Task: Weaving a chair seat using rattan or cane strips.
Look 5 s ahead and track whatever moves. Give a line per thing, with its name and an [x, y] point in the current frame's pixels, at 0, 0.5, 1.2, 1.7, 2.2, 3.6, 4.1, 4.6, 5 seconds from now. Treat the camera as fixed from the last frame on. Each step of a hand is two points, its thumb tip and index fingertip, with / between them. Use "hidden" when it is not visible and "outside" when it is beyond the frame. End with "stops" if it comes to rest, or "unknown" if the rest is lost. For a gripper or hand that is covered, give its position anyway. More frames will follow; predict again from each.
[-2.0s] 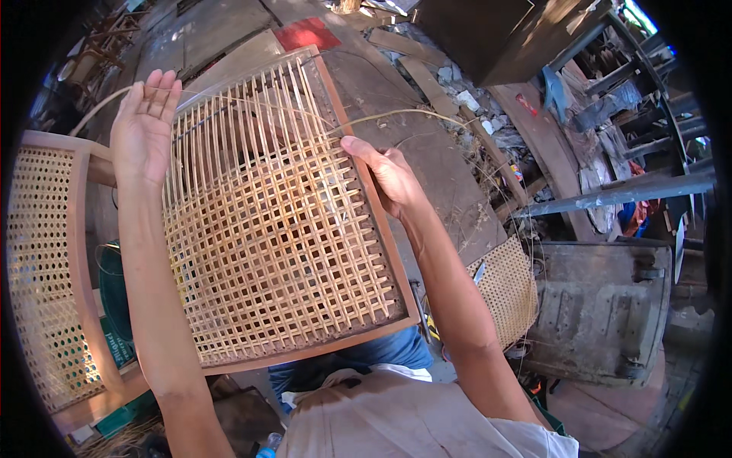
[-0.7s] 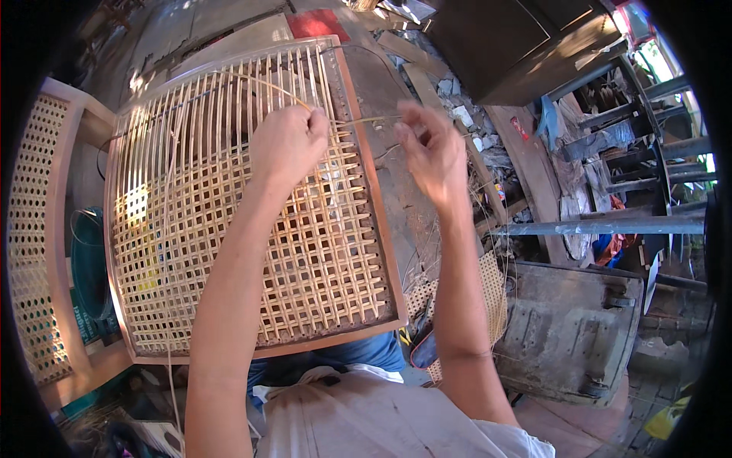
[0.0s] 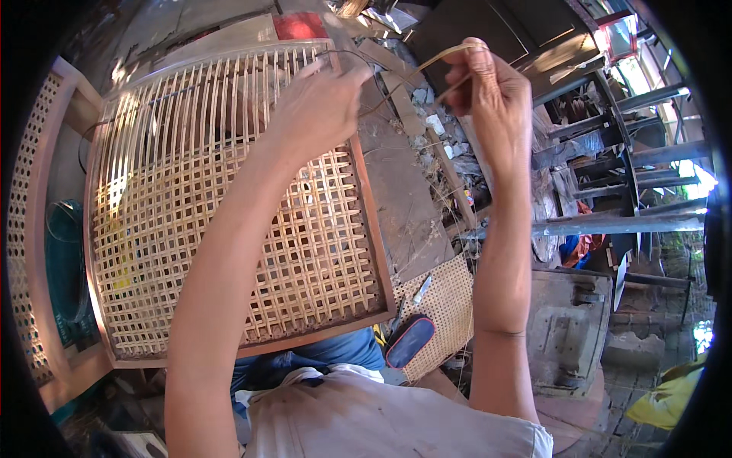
long pale cane strip: [414, 71] [394, 94] [365, 108] [353, 111] [342, 115] [318, 120] [311, 112] [317, 111] [305, 128]
left hand: [367, 87]/[367, 79] [340, 131]/[335, 121] [334, 120]/[326, 119] [333, 121]/[325, 122] [334, 119]/[332, 117] [313, 120]/[321, 115] [316, 117]/[322, 114] stops
right hand: [468, 47]/[453, 61] [422, 44]/[413, 44] [396, 52]/[377, 59] [372, 68]/[360, 70] [350, 115]/[349, 107] [336, 138]/[322, 139] [335, 175]/[321, 189] [343, 123]/[335, 123] [326, 163]/[327, 167]

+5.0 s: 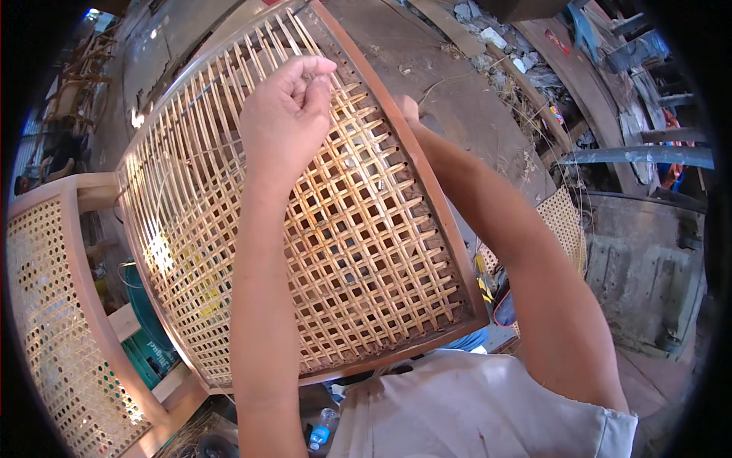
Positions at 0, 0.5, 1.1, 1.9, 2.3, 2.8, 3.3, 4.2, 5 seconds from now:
wooden chair with woven cane seat: [234, 212] [234, 212] [237, 266] [249, 226] [246, 266] [197, 223] [159, 178] [153, 168] [173, 176]
long pale cane strip: [341, 89] [289, 92] [229, 399] stops
left hand: [323, 83]/[328, 75] [226, 157]/[203, 122] [273, 358]/[252, 342] [240, 337]/[233, 327] [231, 346]/[233, 328] [156, 308]/[164, 274] [85, 256]/[117, 229] [65, 228]/[102, 199] [74, 221]/[103, 192]
right hand: [380, 120]/[384, 122] [415, 141]/[414, 145] [484, 188]/[483, 196] [518, 291]/[507, 286] [462, 287]/[474, 227] [454, 181]/[456, 128] [390, 37]/[393, 33] outside outside

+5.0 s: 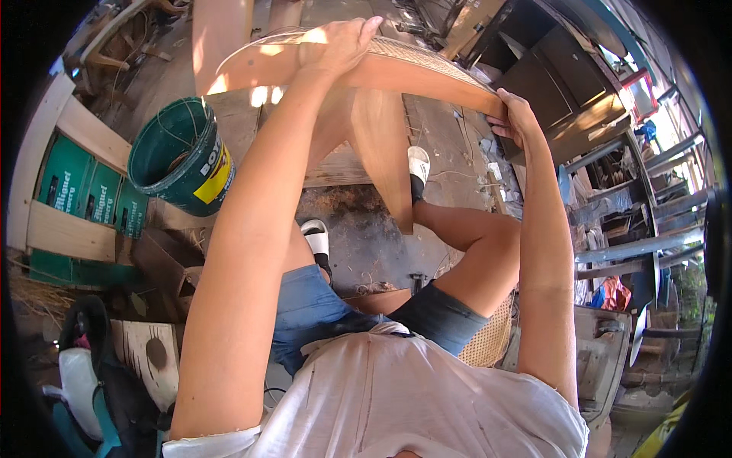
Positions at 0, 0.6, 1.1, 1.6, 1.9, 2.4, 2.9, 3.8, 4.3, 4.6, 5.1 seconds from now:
wooden chair with woven cane seat: [343, 74] [349, 112] [331, 141] [337, 156] [325, 153] [317, 146] [335, 159] stops
long pale cane strip: [238, 52] [238, 52] [238, 52] [238, 52] [238, 52] [238, 52] [238, 52] [390, 89] [389, 88] [384, 83] [369, 27]
yellow-handled awl: hidden hidden hidden hidden hidden [417, 305] [502, 253] [482, 121] [476, 122] [482, 114] [491, 99]
left hand: [383, 21]/[366, 33] [367, 121]/[348, 131] [344, 183]/[333, 195] [320, 165]/[304, 182] [357, 127]/[345, 143] [374, 157]/[364, 168] [454, 114]/[448, 103] [453, 122]/[435, 126] [453, 121]/[435, 127] [444, 118]/[430, 126] outside/[384, 0]
right hand: [501, 90]/[493, 96] [494, 168]/[494, 156] [478, 227]/[484, 204] [507, 273]/[503, 270] [430, 310]/[428, 312] [427, 301]/[425, 306] [512, 241]/[518, 233] [506, 87]/[501, 105] [497, 90]/[492, 109] [488, 95]/[480, 113] [435, 13]/[414, 20]

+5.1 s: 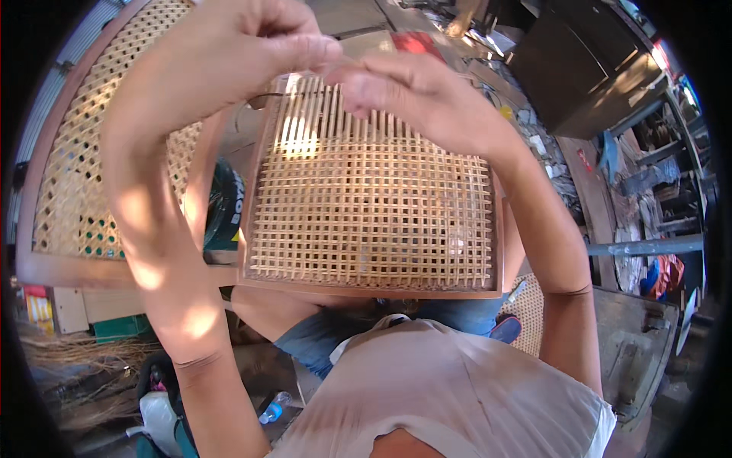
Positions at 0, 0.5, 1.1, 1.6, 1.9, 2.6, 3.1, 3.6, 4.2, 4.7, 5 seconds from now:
long pale cane strip: [337, 63] [403, 95] [526, 143] [476, 96] [480, 112] [458, 106] [459, 108] [476, 111] [470, 109] [464, 108] [488, 110]
dark flexible weaving guide strip: [292, 94] [292, 94] [292, 94] [292, 94] [292, 94] [420, 85] [419, 83] [398, 70] [398, 84] [400, 91] [388, 93]
left hand: [322, 60]/[307, 70] [231, 104]/[242, 101] [492, 35]/[487, 47] [472, 72]/[472, 72] [472, 94]/[478, 86] [470, 94]/[470, 89] [468, 95]/[470, 88] [472, 92]/[476, 86] [469, 92]/[475, 84] [473, 94]/[476, 87] [474, 96]/[478, 90]
right hand: [369, 77]/[356, 81] [672, 166]/[608, 123] [521, 53]/[519, 56] [507, 95]/[506, 94] [506, 105]/[504, 106] [486, 98]/[485, 100] [481, 97]/[481, 101] [484, 97]/[485, 101] [483, 99]/[482, 101] [481, 97]/[483, 98] [483, 99]/[486, 91]

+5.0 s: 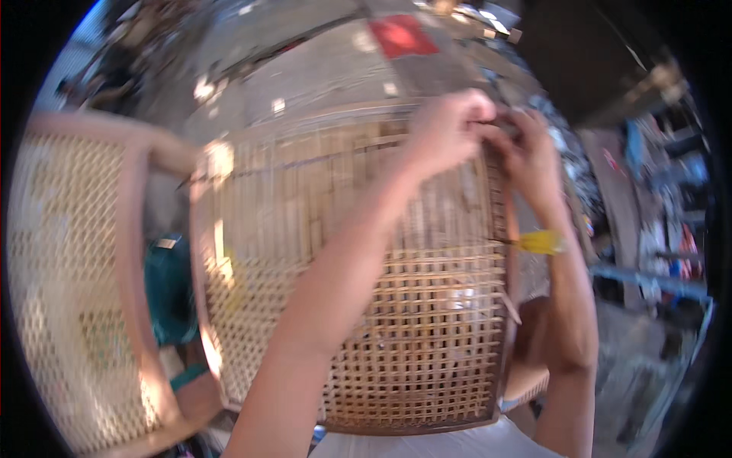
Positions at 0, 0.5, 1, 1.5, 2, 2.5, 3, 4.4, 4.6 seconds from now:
long pale cane strip: [492, 126] [464, 102] [494, 163] [500, 160] [520, 177] [522, 206] [537, 181] [478, 157] [475, 153]
dark flexible weaving guide strip: [332, 157] [304, 161] [346, 136] [321, 149] [336, 147] [333, 151] [335, 148] [333, 153] [330, 159]
left hand: [473, 127]/[478, 116] [433, 113]/[429, 102] [208, 189]/[193, 192] [210, 180]/[197, 203] [159, 206]/[159, 205] [195, 191]/[189, 211] [176, 194]/[175, 200] [184, 197]/[183, 213] [209, 192]/[204, 210]
right hand: [488, 133]/[491, 117] [502, 135]/[508, 137] [499, 156]/[504, 150] [508, 157]/[521, 160] [526, 180]/[536, 183] [576, 236]/[560, 200] [594, 201]/[577, 154] [485, 136]/[485, 129] [491, 142]/[492, 139]

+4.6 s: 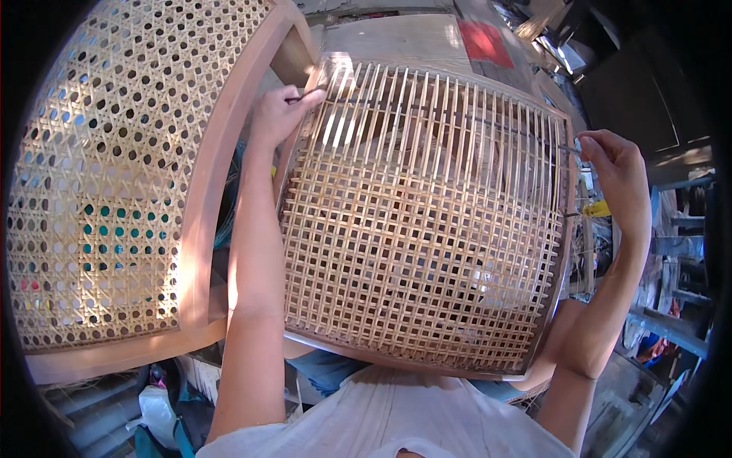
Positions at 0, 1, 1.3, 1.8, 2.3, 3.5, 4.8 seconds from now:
long pale cane strip: [572, 143] [410, 110] [434, 113] [436, 111] [440, 117] [437, 127] [429, 139]
dark flexible weaving guide strip: [435, 112] [409, 107] [440, 111] [442, 112] [445, 111] [488, 117] [502, 124]
left hand: [311, 96]/[296, 111] [287, 92]/[285, 103] [292, 99]/[290, 89] [292, 91]/[289, 78] [285, 90]/[284, 82] [308, 78]/[310, 79] [285, 80]/[287, 78]
right hand: [587, 139]/[583, 139] [462, 77]/[460, 57] [307, 96]/[308, 88] [317, 98]/[327, 77] [324, 157]/[310, 146] [660, 145]/[655, 147] [666, 131]/[666, 141]

